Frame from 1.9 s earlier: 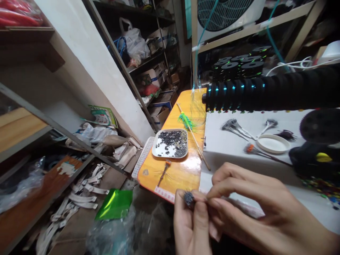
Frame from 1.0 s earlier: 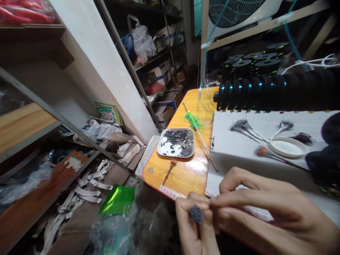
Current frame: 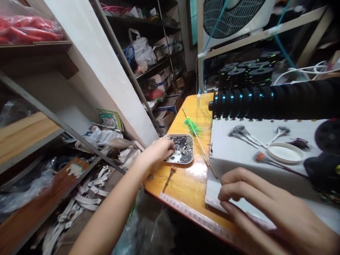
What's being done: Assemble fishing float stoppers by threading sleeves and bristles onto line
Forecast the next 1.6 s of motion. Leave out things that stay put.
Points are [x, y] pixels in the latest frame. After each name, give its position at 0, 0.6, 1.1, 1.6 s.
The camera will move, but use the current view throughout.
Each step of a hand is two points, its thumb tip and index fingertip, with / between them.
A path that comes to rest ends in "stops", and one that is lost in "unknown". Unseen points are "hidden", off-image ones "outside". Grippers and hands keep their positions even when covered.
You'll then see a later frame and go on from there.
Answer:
gray float stopper bunch on wires: [168, 187] [189, 186] [190, 196] [190, 195]
left hand: [180, 151]/[178, 148] [225, 206]/[206, 210] [223, 211]/[211, 212] [223, 209]/[211, 211]
right hand: [230, 205]/[221, 214] [226, 204]/[239, 219] [227, 211]/[245, 224] [225, 212]/[241, 224]

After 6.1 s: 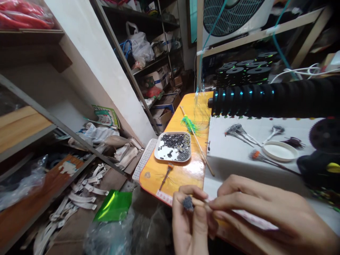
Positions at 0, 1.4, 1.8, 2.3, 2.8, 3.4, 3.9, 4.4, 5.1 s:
gray float stopper bunch on wires: [188, 203] [194, 201] [200, 207] [194, 208] [179, 221] [179, 218] [176, 214] [167, 176] [203, 194]
orange float stopper bunch on wires: [169, 169] [208, 195] [209, 198] [201, 197] [187, 209] [186, 207] [184, 207] [174, 174] [173, 167]
left hand: [197, 204]/[201, 210] [213, 191]/[215, 200] [205, 195]/[216, 202] [209, 196]/[208, 200] [189, 199]/[195, 208] [188, 197]/[193, 208] [197, 202]/[202, 211] [167, 179]/[171, 174] [213, 192]/[215, 192]
right hand: [220, 223]/[209, 206] [220, 189]/[215, 199] [220, 193]/[218, 205] [226, 195]/[228, 210] [216, 205]/[210, 209] [218, 211]/[210, 212] [218, 211]/[214, 216] [228, 188]/[230, 203] [220, 193]/[216, 205]

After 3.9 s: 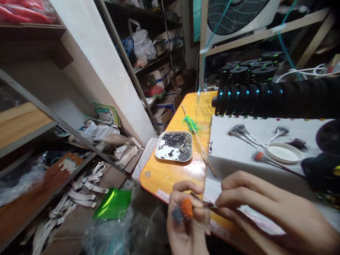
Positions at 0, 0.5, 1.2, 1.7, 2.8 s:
gray float stopper bunch on wires: [178, 215] [168, 176] [205, 194] hidden [191, 196]
orange float stopper bunch on wires: [186, 208] [175, 174] [174, 167] stops
left hand: [199, 203]/[204, 212] [167, 179]/[171, 173] [216, 193]/[217, 193] unknown
right hand: [221, 212]/[217, 217] [232, 189]/[234, 205] [223, 194]/[219, 207] [227, 197]/[225, 209] [225, 207]/[216, 210]

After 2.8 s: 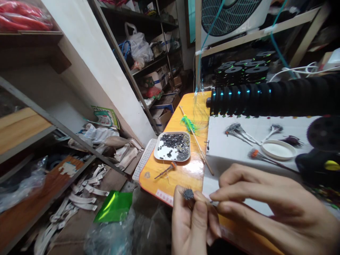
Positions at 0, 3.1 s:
gray float stopper bunch on wires: [189, 195] [191, 230]
left hand: [199, 197]/[200, 206] [194, 211]/[202, 216]
right hand: [220, 204]/[211, 206] [224, 210]/[213, 223]

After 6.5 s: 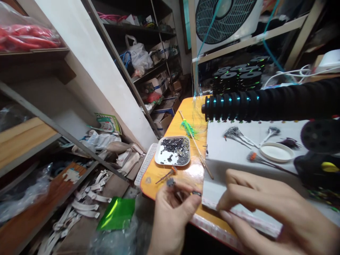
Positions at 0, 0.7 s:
gray float stopper bunch on wires: [171, 183] [180, 203]
left hand: [200, 188]/[191, 192] [210, 219]/[202, 215]
right hand: [228, 204]/[223, 216] [232, 217]/[244, 238]

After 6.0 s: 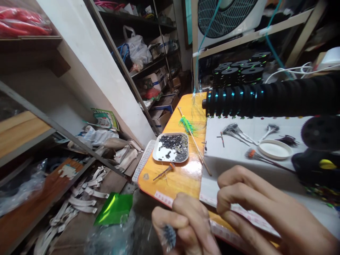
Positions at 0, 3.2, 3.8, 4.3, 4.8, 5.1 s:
gray float stopper bunch on wires: [169, 236] [189, 161] [197, 170] [186, 219] [165, 174] [167, 181]
orange float stopper bunch on wires: [169, 168] [169, 168] [169, 168] [169, 168] [173, 171] [175, 173]
left hand: [179, 229]/[186, 234] [195, 155]/[204, 151] [219, 173]/[210, 186] [200, 228]/[199, 246] [167, 172]/[170, 170] [173, 178]/[175, 183]

